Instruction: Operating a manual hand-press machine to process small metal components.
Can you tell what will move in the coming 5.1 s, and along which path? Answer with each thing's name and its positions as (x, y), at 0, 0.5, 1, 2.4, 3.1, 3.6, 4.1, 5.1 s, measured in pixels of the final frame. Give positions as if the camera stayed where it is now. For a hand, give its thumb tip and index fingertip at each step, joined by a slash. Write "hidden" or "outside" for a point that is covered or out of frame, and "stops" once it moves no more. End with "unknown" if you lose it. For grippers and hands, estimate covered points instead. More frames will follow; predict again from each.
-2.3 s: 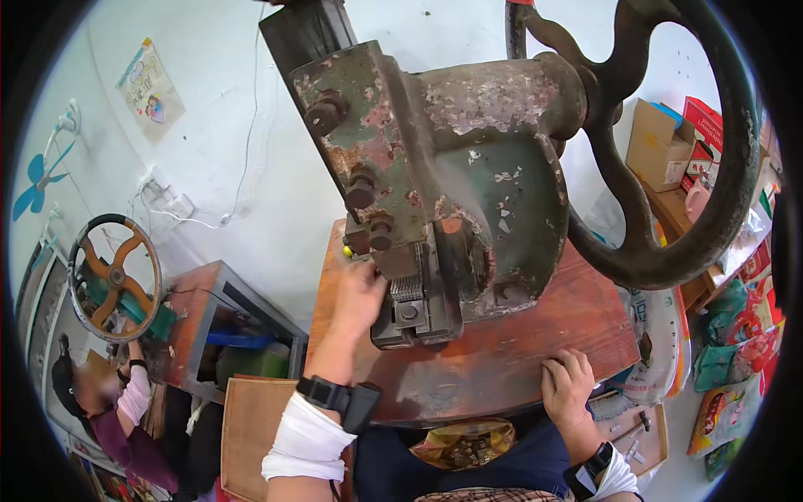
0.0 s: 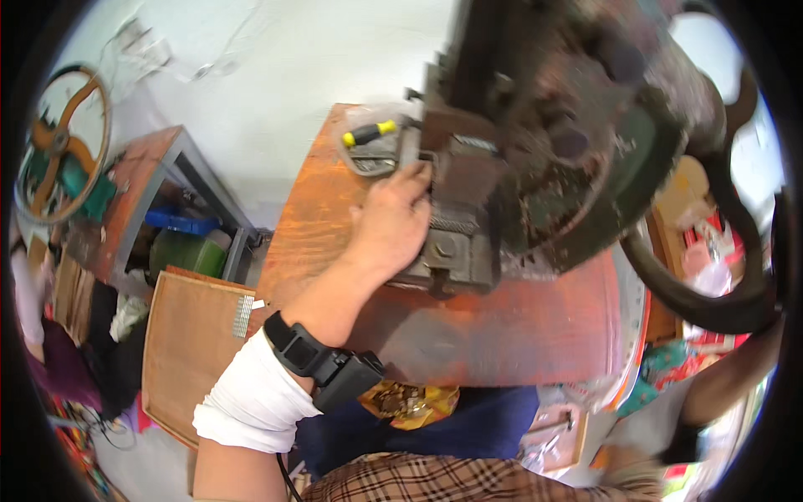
large iron press handwheel with red-taped rim: (709, 163) (721, 156) (735, 146) (714, 138) stops
bunch of small silver metal strips: (452, 221) (470, 205) (450, 200) (414, 335) (423, 326) (321, 363) (410, 404) hidden
bunch of small silver metal strips: (243, 315) (243, 315) (243, 315) (243, 315) (243, 315) (243, 315) (260, 316) (278, 316)
left hand: (424, 197)/(433, 171) (439, 201)/(446, 169) (455, 225)/(418, 181) (397, 360)/(393, 319) (426, 344)/(406, 301) (277, 331)/(336, 345) (400, 408)/(391, 395) (266, 324)/(256, 312)

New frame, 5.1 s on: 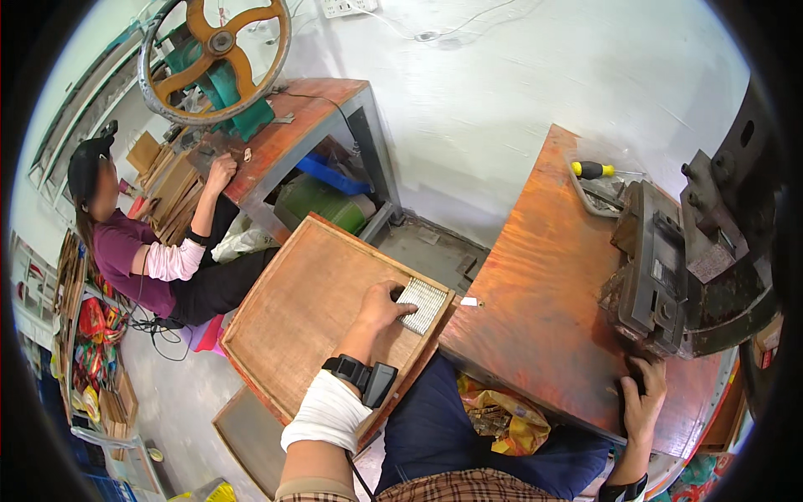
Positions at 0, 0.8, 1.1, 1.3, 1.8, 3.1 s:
bunch of small silver metal strips: (415, 301) (407, 288) (416, 303) (587, 266) (634, 270) (650, 274)
left hand: (414, 308)/(404, 292) (403, 306)/(392, 290) (441, 297)/(431, 274) (603, 286)/(584, 257) (657, 261)/(654, 242) (633, 255)/(644, 224)
right hand: (628, 380)/(635, 362) (620, 384)/(631, 364) (610, 380)/(624, 361) (607, 381)/(622, 362) (605, 383)/(621, 362) (647, 310)/(677, 274)

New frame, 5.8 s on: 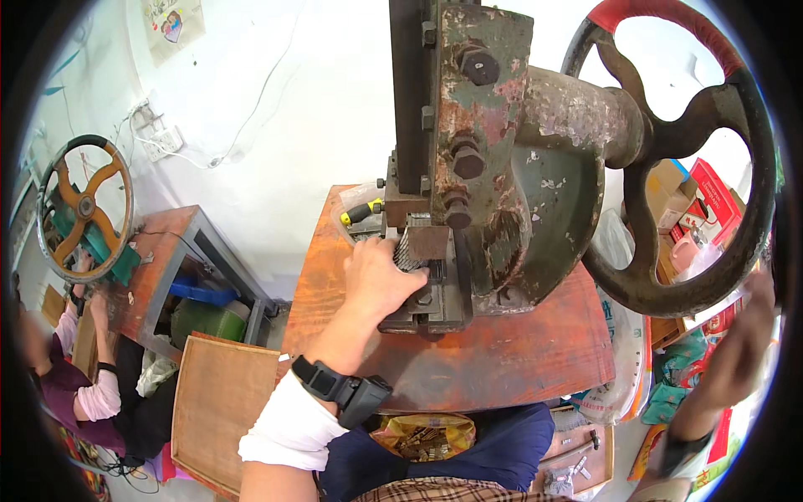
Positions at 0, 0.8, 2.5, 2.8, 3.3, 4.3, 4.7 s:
bunch of small silver metal strips: (412, 248) (411, 365) (405, 361) (422, 361) (370, 383) hidden hidden
left hand: (420, 275)/(401, 250) (412, 383)/(396, 335) (412, 381)/(389, 329) (417, 382)/(406, 336) (360, 367)/(383, 363) (289, 384)/(281, 374) (304, 377)/(293, 362)
right hand: (734, 322)/(741, 309) (417, 411)/(407, 373) (407, 398)/(409, 345) (430, 392)/(446, 337) (453, 385)/(464, 355) (465, 376)/(468, 360) (480, 369)/(480, 355)

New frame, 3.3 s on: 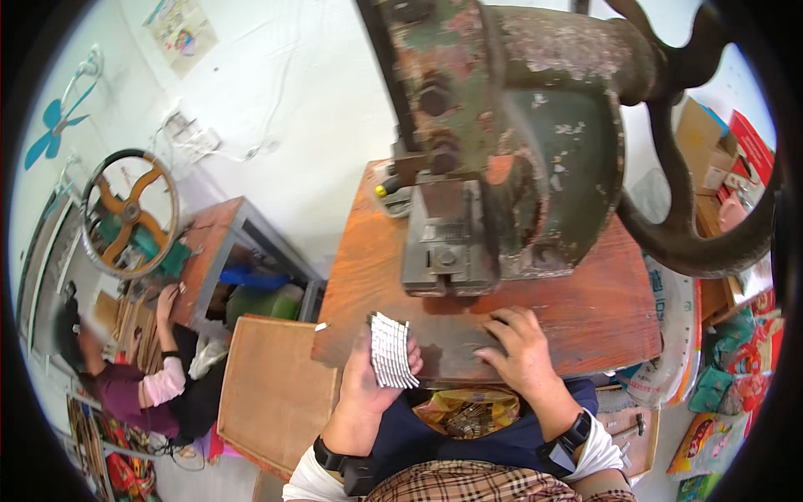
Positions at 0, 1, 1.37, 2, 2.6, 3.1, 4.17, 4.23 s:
bunch of small silver metal strips: hidden (330, 340) (339, 342) (300, 342) (454, 232) (442, 238) (448, 233) (448, 234)
left hand: (379, 334)/(406, 332) (328, 362)/(321, 353) (343, 356)/(333, 342) (304, 341)/(304, 334) (457, 222)/(441, 214) (418, 226)/(423, 216) (426, 229)/(432, 213) (426, 230)/(434, 212)
right hand: (478, 354)/(488, 322) (491, 346)/(493, 328) (507, 338)/(506, 323) (489, 343)/(493, 327) (483, 346)/(486, 328) (487, 300)/(488, 277) (452, 250)/(473, 207) (448, 254)/(470, 207)

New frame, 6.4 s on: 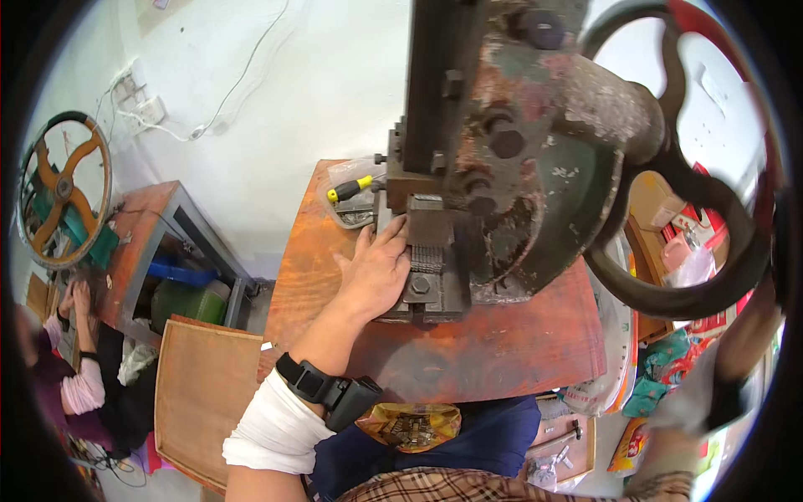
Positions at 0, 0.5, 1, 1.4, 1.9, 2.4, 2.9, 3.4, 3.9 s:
bunch of small silver metal strips: (427, 257) (416, 258) (405, 257) (307, 334) (418, 369) (425, 361) (437, 355) (360, 387) (420, 432)
left hand: (405, 256)/(408, 229) (403, 266)/(410, 229) (407, 266)/(389, 235) (318, 349)/(310, 330) (417, 385)/(406, 350) (415, 383)/(404, 345) (444, 372)/(429, 342) (324, 352)/(371, 370) (421, 431)/(413, 424)

